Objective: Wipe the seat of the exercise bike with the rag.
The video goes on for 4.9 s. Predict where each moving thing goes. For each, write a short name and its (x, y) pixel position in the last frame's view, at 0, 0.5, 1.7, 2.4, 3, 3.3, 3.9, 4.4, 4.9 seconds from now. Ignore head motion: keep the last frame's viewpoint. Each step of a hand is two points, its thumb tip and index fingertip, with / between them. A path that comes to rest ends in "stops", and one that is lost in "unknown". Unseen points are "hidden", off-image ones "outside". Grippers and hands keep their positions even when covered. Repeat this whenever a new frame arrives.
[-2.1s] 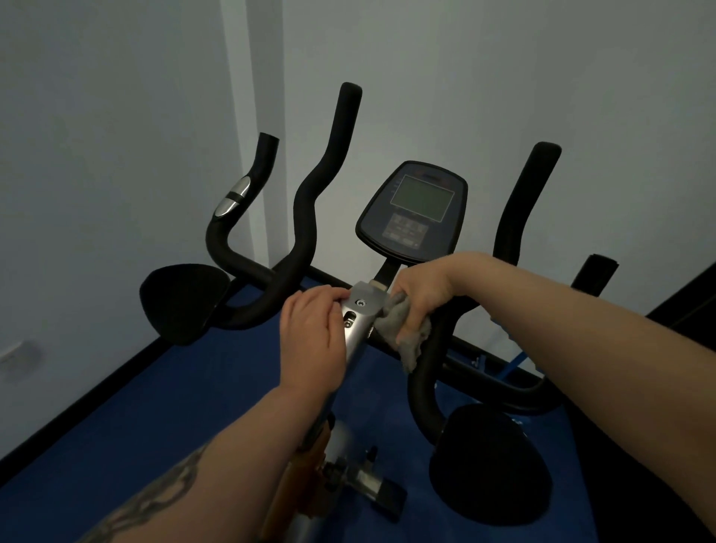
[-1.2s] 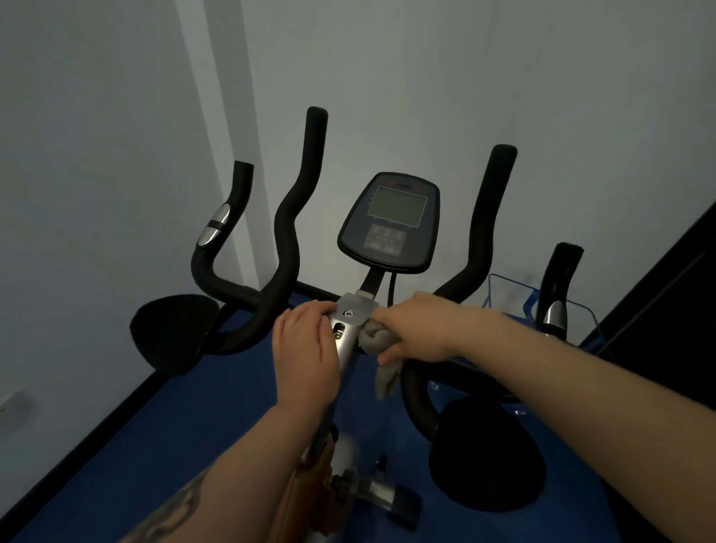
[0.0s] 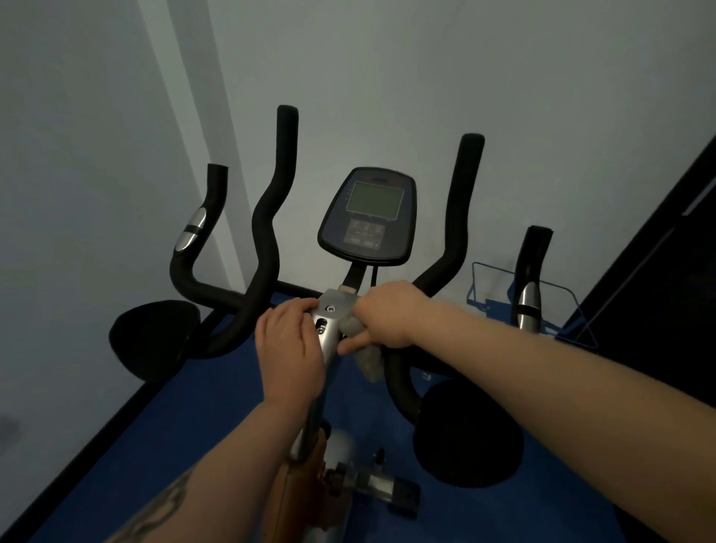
gray rag: (365, 345) (414, 320) (488, 355) (478, 405) (460, 394) (479, 413) (476, 408) (473, 411) (469, 412)
left hand: (302, 317)/(318, 305) (304, 313)/(318, 303) (415, 317)/(417, 281) (419, 369)/(452, 356) (418, 369)/(447, 355) (420, 371)/(447, 357) (416, 370)/(437, 359) (414, 374)/(446, 367) (418, 376)/(425, 342)
right hand: (335, 351)/(375, 327) (396, 344)/(387, 311) (472, 350)/(458, 347) (469, 406)/(463, 364) (463, 365)/(450, 363) (486, 397)/(481, 377) (479, 399)/(482, 374) (475, 410)/(482, 374) (466, 409)/(473, 368)

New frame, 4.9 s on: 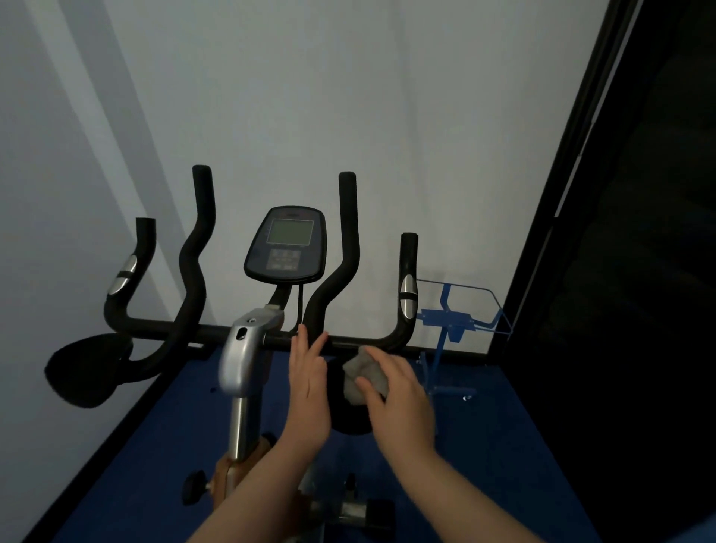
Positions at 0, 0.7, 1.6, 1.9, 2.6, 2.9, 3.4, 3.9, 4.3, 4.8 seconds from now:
gray rag: (362, 376) (364, 366) (368, 377) (362, 359) (364, 393) (382, 434) outside outside outside outside
left hand: (320, 356)/(325, 330) (321, 355)/(329, 332) (317, 358)/(314, 328) (316, 358)/(314, 328) (320, 389)/(320, 361) (314, 511)/(313, 480) outside outside outside outside
right hand: (359, 374)/(362, 341) (358, 362)/(363, 341) (365, 380)/(368, 357) (359, 352)/(358, 338) (361, 404)/(356, 373) (369, 473)/(361, 430) outside outside outside outside

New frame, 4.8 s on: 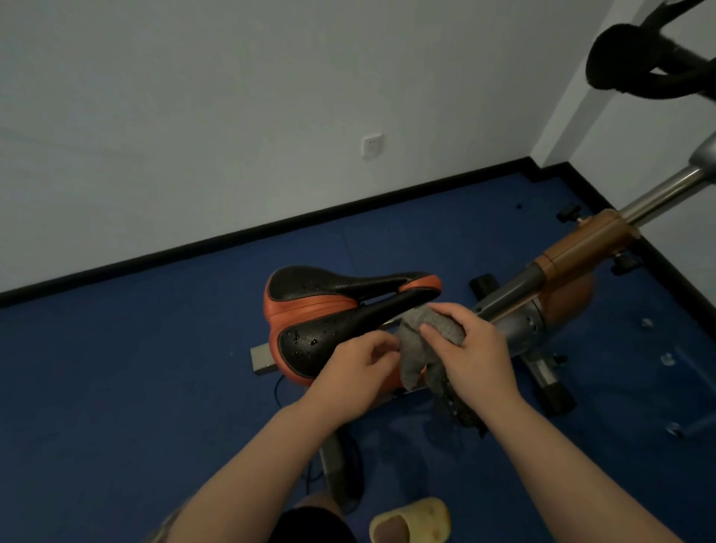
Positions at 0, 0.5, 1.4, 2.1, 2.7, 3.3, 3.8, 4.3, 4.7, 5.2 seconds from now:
gray rag: (423, 345) (342, 356) (317, 343) (308, 344) (310, 342) (333, 344) (367, 319) (316, 353) (308, 363) (318, 365)
left hand: (394, 350)/(405, 343) (294, 360)/(311, 362) (279, 343)/(297, 323) (272, 333)/(277, 331) (277, 328)/(295, 315) (282, 330)/(293, 318) (291, 336)/(300, 317) (281, 355)/(278, 323) (272, 364)/(274, 327) (261, 380)/(271, 354)
right hand: (421, 326)/(423, 306) (341, 334)/(353, 332) (311, 339)/(331, 317) (323, 312)/(341, 306) (313, 330)/(357, 319) (331, 338)/(337, 303) (356, 317)/(365, 300) (315, 356)/(313, 326) (311, 361)/(310, 329) (331, 343)/(341, 317)

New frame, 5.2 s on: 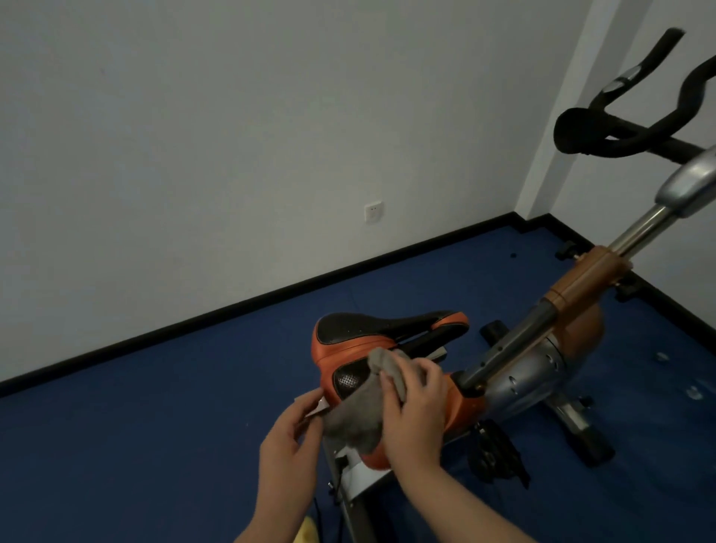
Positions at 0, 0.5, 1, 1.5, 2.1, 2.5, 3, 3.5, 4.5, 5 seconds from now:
gray rag: (369, 401) (426, 336) (435, 317) (418, 318) (437, 312) (427, 318) (392, 342) (361, 356) (366, 317) (367, 312)
left hand: (318, 420)/(328, 392) (388, 357)/(395, 354) (382, 354)/(387, 353) (377, 351)/(384, 355) (377, 352)/(386, 357) (375, 351)/(381, 353) (323, 328)/(322, 309) (304, 331)/(319, 314) (312, 336)/(314, 312) (309, 351)/(316, 331)
right hand: (379, 378)/(386, 354) (398, 351)/(402, 321) (423, 324)/(423, 308) (412, 321)/(404, 297) (426, 320)/(430, 299) (411, 328)/(410, 304) (371, 348)/(369, 321) (337, 364)/(332, 336) (338, 314)/(347, 310) (331, 295)/(342, 309)

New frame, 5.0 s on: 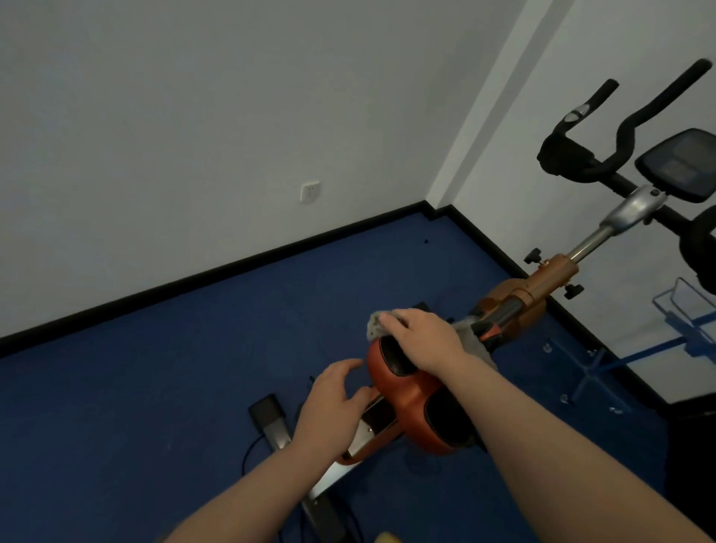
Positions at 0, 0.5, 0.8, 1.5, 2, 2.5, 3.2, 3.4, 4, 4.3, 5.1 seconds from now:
gray rag: (421, 331) (437, 348) (456, 350) (458, 375) (467, 346) (482, 328) (452, 325) (447, 345) (455, 335) (435, 349) (402, 352)
left hand: (368, 382)/(362, 355) (370, 373)/(382, 349) (376, 368)/(393, 347) (429, 326)/(428, 333) (427, 322)/(425, 328) (423, 322)/(421, 338) (402, 317)/(407, 333) (391, 312)/(400, 325) (375, 330)/(388, 327) (378, 331)/(390, 325) (370, 330)/(401, 335)
right hand: (379, 313)/(380, 326) (389, 357)/(381, 341) (445, 352)/(443, 330) (463, 365)/(454, 342) (462, 343)/(477, 362) (478, 327)/(505, 317) (450, 310)/(440, 311) (454, 339)/(432, 331) (457, 317)/(445, 326) (433, 339)/(413, 327) (387, 357)/(378, 330)

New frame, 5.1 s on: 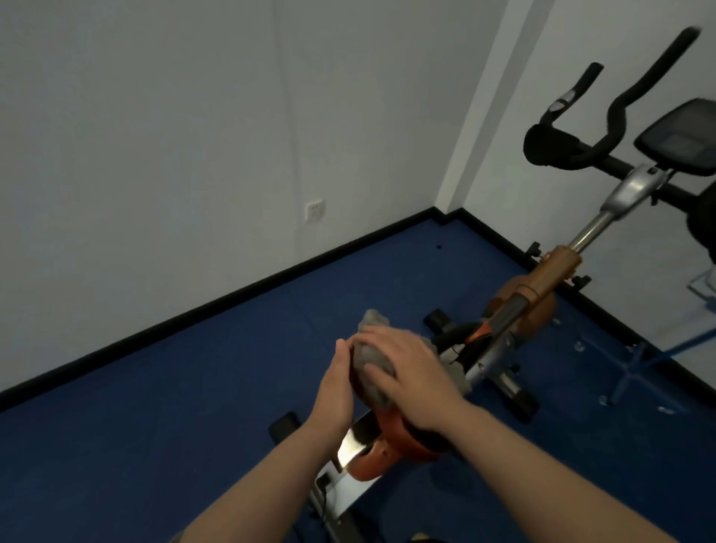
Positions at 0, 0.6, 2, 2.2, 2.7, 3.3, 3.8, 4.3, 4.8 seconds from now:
gray rag: (380, 358) (446, 349) (447, 368) (440, 370) (456, 342) (469, 324) (457, 325) (453, 329) (450, 331)
left hand: (346, 339)/(380, 342) (399, 323)/(408, 311) (405, 325)/(403, 346) (403, 323)/(409, 341) (402, 322)/(409, 338) (384, 314)/(396, 324) (390, 343)/(390, 332) (370, 340)/(365, 331) (365, 341)/(364, 333)
right hand: (365, 365)/(356, 338) (428, 353)/(452, 329) (441, 362)/(471, 358) (430, 363)/(480, 359) (450, 328)/(496, 340) (463, 318)/(470, 307) (454, 322)/(449, 315) (449, 329)/(446, 327) (445, 328)/(446, 332)

